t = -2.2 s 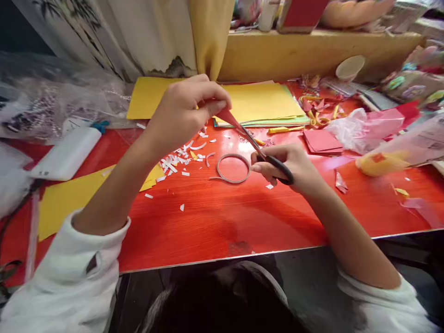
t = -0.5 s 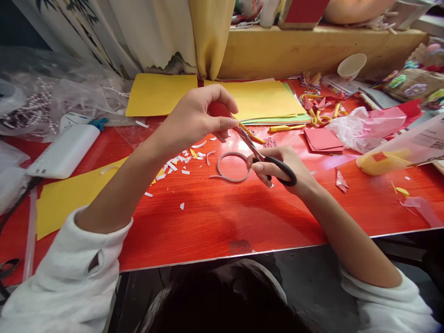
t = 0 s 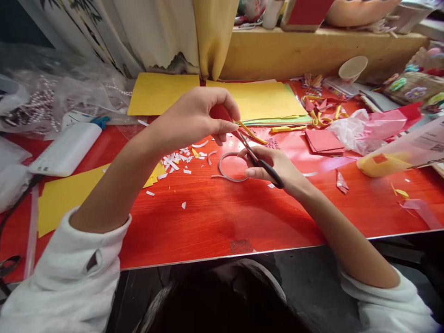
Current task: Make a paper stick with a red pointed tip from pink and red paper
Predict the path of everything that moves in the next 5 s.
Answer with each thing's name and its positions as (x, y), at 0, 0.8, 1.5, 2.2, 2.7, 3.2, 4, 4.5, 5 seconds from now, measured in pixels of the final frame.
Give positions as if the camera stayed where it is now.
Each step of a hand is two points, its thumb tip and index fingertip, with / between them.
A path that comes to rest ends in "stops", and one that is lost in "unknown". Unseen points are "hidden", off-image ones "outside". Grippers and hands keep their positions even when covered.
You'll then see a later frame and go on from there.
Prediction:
black-handled scissors: (257, 159) (269, 149) (259, 159) stops
folded red paper piece: (222, 115) (213, 111) (221, 114) (228, 124) (231, 129) (227, 125) (220, 116) (222, 119) (222, 120)
left hand: (238, 130)/(238, 124) (224, 117)/(224, 114) (234, 125)/(235, 116) (243, 133)/(243, 128) (243, 140)/(247, 129) (240, 134)/(241, 129) (235, 127)/(236, 120) (238, 129)/(238, 125) (236, 131)/(237, 127)
right hand: (239, 172)/(239, 159) (248, 157)/(257, 131) (247, 169)/(249, 177) (245, 167)/(248, 174) (243, 167)/(249, 174) (244, 164)/(247, 168) (246, 165)/(252, 173) (246, 165)/(252, 173) (243, 169)/(251, 169)

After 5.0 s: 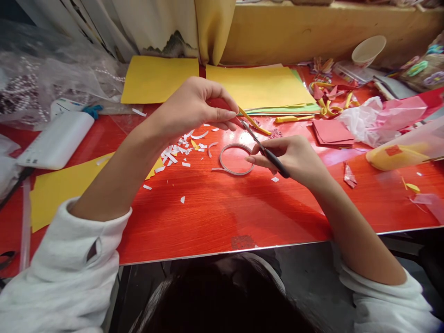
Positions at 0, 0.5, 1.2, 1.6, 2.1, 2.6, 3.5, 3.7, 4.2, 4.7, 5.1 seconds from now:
black-handled scissors: (263, 149) (261, 149) (262, 151) (277, 138) (280, 129) (271, 139) (271, 142) (270, 142) (269, 143) stops
folded red paper piece: (223, 106) (223, 108) (223, 108) (216, 105) (244, 112) (251, 124) (252, 131) (251, 132) (251, 133) (249, 134) (248, 135)
left hand: (239, 119)/(240, 115) (238, 120)/(240, 116) (240, 121)/(239, 116) (231, 113)/(229, 109) (239, 118)/(241, 107) (261, 115)/(257, 115) (268, 126)/(256, 130) (267, 127)/(256, 131) (265, 127)/(254, 132) (266, 128)/(254, 135) (263, 129)/(253, 137)
right hand: (246, 162)/(254, 161) (246, 163)/(258, 165) (247, 163)/(258, 167) (260, 143)/(279, 165) (262, 138)/(260, 133) (254, 145)/(258, 154) (256, 146)/(268, 165) (254, 146)/(270, 166) (252, 148)/(271, 167) (254, 144)/(261, 164) (252, 147)/(270, 167)

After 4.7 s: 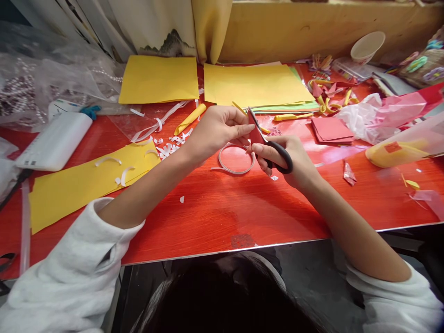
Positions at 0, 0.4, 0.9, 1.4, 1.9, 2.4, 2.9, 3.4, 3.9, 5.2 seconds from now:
black-handled scissors: (266, 142) (265, 142) (264, 144) (265, 142) (284, 125) (268, 134) (279, 129) (284, 125) (278, 128) (257, 138)
folded red paper piece: (247, 132) (246, 133) (244, 134) (241, 143) (235, 146) (250, 138) (253, 145) (257, 139) (250, 142) hidden
left hand: (264, 127)/(252, 133) (261, 127)/(252, 135) (255, 129)/(250, 135) (249, 136)/(242, 142) (241, 142)/(238, 142) (254, 138)/(254, 133) (267, 123)/(243, 133) (263, 111)/(257, 124) (253, 119)/(246, 130) (243, 132)/(242, 139)
right hand: (252, 143)/(260, 163) (250, 146)/(269, 166) (248, 147)/(266, 166) (253, 139)/(257, 162) (267, 129)/(262, 133) (246, 150)/(249, 134) (255, 141)/(251, 129) (258, 139)/(256, 126) (253, 144)/(256, 129) (260, 149)/(260, 115)

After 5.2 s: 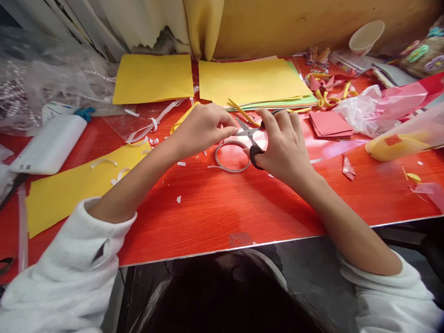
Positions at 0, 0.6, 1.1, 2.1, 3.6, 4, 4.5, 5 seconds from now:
black-handled scissors: (253, 135) (263, 124) (262, 124) (270, 119) (312, 106) (310, 107) stops
folded red paper piece: hidden (213, 137) (201, 147) stops
left hand: (238, 130)/(237, 137) (230, 118)/(233, 127) (191, 90)/(203, 89) (176, 87)/(175, 111) unknown
right hand: (256, 146)/(256, 111) (260, 141)/(268, 95) (258, 141)/(267, 101) (267, 133)/(275, 98) (305, 124)/(327, 91) (304, 124)/(323, 94) stops

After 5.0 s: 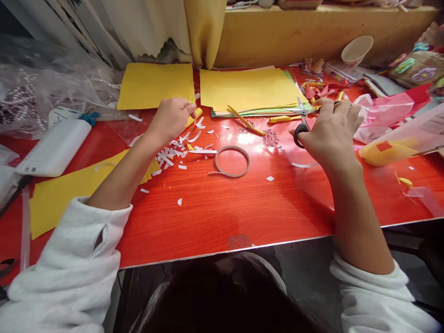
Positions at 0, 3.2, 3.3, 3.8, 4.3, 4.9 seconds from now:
left hand: (194, 109)/(195, 121) (196, 116)/(198, 108) (200, 112)/(197, 117) (200, 111)/(198, 119) (201, 113)/(195, 125) (196, 118)/(196, 126)
right hand: (300, 132)/(319, 104) (297, 132)/(312, 111) stops

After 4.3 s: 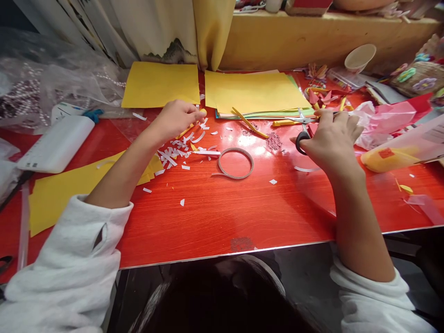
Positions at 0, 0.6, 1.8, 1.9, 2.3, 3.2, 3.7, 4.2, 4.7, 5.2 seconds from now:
black-handled scissors: (307, 123) (306, 124) (304, 133) (295, 140) stops
folded red paper piece: (207, 154) (207, 154) (210, 149) (210, 149) (221, 135) (250, 151) (250, 153) (250, 149) (247, 153) (235, 193)
thin roll of double-sided tape: (235, 164) (235, 164) (235, 164) (231, 159) (241, 155) (242, 162) stops
right hand: (301, 137)/(317, 116) (302, 137)/(318, 114) (298, 144)/(315, 124) (293, 149)/(304, 137) (268, 139)/(269, 125) (249, 152)/(242, 149) (249, 153)/(247, 162) (248, 153)/(245, 161) (246, 156)/(244, 164) (232, 193)/(218, 178)

